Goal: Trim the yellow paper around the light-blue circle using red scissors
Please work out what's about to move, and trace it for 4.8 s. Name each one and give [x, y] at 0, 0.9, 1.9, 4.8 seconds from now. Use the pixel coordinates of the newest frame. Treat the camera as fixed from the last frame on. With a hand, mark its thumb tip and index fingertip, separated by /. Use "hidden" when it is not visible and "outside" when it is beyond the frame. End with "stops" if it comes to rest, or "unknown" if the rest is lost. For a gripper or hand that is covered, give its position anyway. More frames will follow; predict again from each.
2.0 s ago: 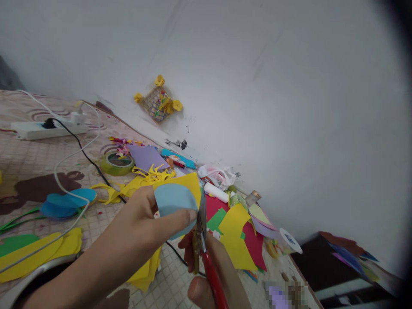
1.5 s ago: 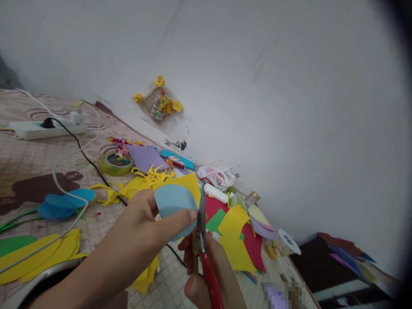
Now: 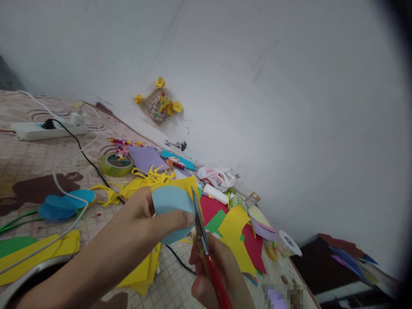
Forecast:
red-handled scissors: [205, 247] [213, 260] [212, 244] [203, 254]
yellow paper piece: [187, 189] [183, 187] hidden [184, 198]
left hand: [194, 222]/[187, 231] [193, 213]/[178, 230] unknown
right hand: [196, 286]/[191, 245] outside/[203, 252] [204, 274]/[192, 239] [193, 304]/[187, 245]

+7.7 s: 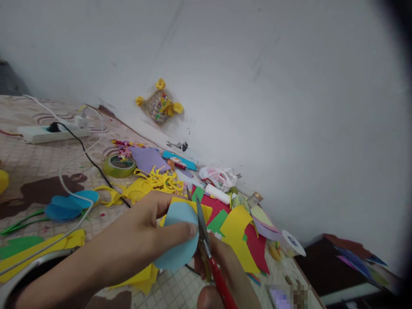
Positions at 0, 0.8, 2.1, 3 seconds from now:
red-handled scissors: [209, 256] [255, 232] [197, 246] [203, 249]
light-blue paper circle: [178, 235] hidden [174, 206] [180, 221]
yellow paper piece: [192, 212] [202, 234] [186, 190] [193, 203]
right hand: [203, 302]/[198, 238] [225, 247]/[228, 238] [189, 279]/[175, 246] [194, 291]/[177, 255]

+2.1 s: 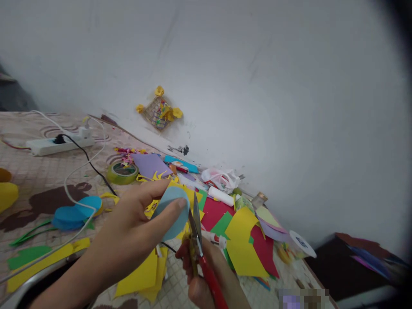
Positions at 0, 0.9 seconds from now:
light-blue paper circle: [173, 212] [179, 226]
yellow paper piece: [184, 196] [192, 208]
left hand: [186, 198]/[180, 218] [191, 210]/[186, 234]
right hand: [191, 285]/[178, 252] [196, 297]/[180, 261]

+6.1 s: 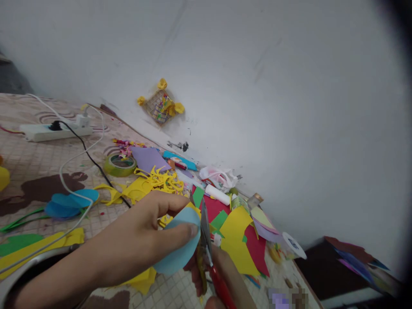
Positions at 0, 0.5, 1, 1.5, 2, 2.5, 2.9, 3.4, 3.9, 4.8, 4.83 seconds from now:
red-handled scissors: hidden hidden [209, 255] [258, 239] [240, 236] [191, 247] [198, 251] [202, 251] stops
light-blue paper circle: [180, 241] [179, 242] [178, 240] [187, 254] [193, 252] [159, 190] [171, 220] [175, 232] stops
yellow paper piece: [194, 211] [193, 210] [189, 209] [205, 240] [206, 260] [176, 182] [190, 207] [194, 214] [194, 213] hidden hidden
left hand: [199, 232]/[199, 247] [199, 228]/[193, 246] [194, 226]/[187, 244] [201, 240]/[193, 246] [208, 244]/[197, 262] [174, 177]/[166, 193] [192, 209]/[178, 225] [197, 224]/[185, 234] [197, 226]/[181, 237] [198, 224]/[177, 235] [198, 225]/[177, 235]

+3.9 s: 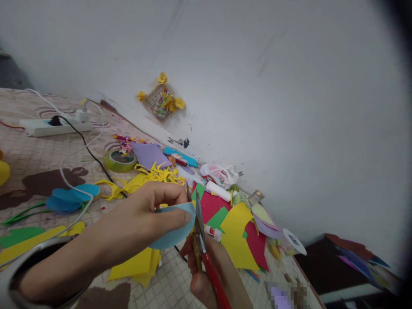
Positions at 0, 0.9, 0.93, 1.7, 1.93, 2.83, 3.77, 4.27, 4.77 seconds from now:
red-handled scissors: [202, 245] [203, 245] [203, 245] [222, 265] [230, 271] hidden outside outside outside
light-blue paper circle: [173, 225] [174, 226] [174, 226] [175, 244] [178, 252] [177, 258] outside outside outside
yellow paper piece: [193, 207] hidden hidden hidden hidden hidden outside [41, 250] [31, 252]
curved yellow paper scrap: hidden hidden hidden [111, 297] [111, 297] [111, 297] [111, 297] [111, 297] [143, 256]
left hand: [196, 221]/[180, 231] [197, 218]/[176, 229] [197, 219]/[175, 229] [196, 237]/[186, 242] [200, 241]/[191, 249] [199, 248]/[190, 259] outside [70, 249]/[75, 238] [135, 270]/[140, 256]
right hand: [191, 287]/[180, 253] [192, 280]/[187, 263] [193, 279]/[188, 263] [224, 296]/[206, 260] outside/[217, 279] unknown

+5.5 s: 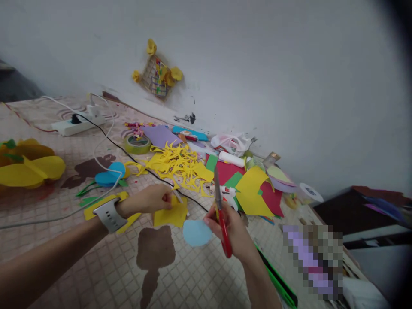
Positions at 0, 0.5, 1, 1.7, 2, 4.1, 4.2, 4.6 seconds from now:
red-handled scissors: [221, 215] [217, 180] [268, 168] [270, 167] [266, 166] [245, 175] hidden hidden
light-blue paper circle: [197, 232] [197, 193] [221, 172] [223, 180] [224, 176] [208, 181] [202, 173] [181, 146]
yellow paper square: [169, 213] [196, 180] [228, 165] [234, 170] [233, 170] [216, 167] [207, 158] [173, 123]
left hand: [177, 206]/[179, 200] [203, 182]/[194, 187] [227, 163]/[215, 169] [228, 172]/[213, 179] [224, 172]/[214, 178] [221, 184]/[219, 184] unknown
right hand: [199, 218]/[209, 217] [203, 180]/[213, 179] [227, 167]/[231, 168] [226, 176]/[234, 175] [228, 170]/[237, 166] [217, 177]/[224, 171] unknown

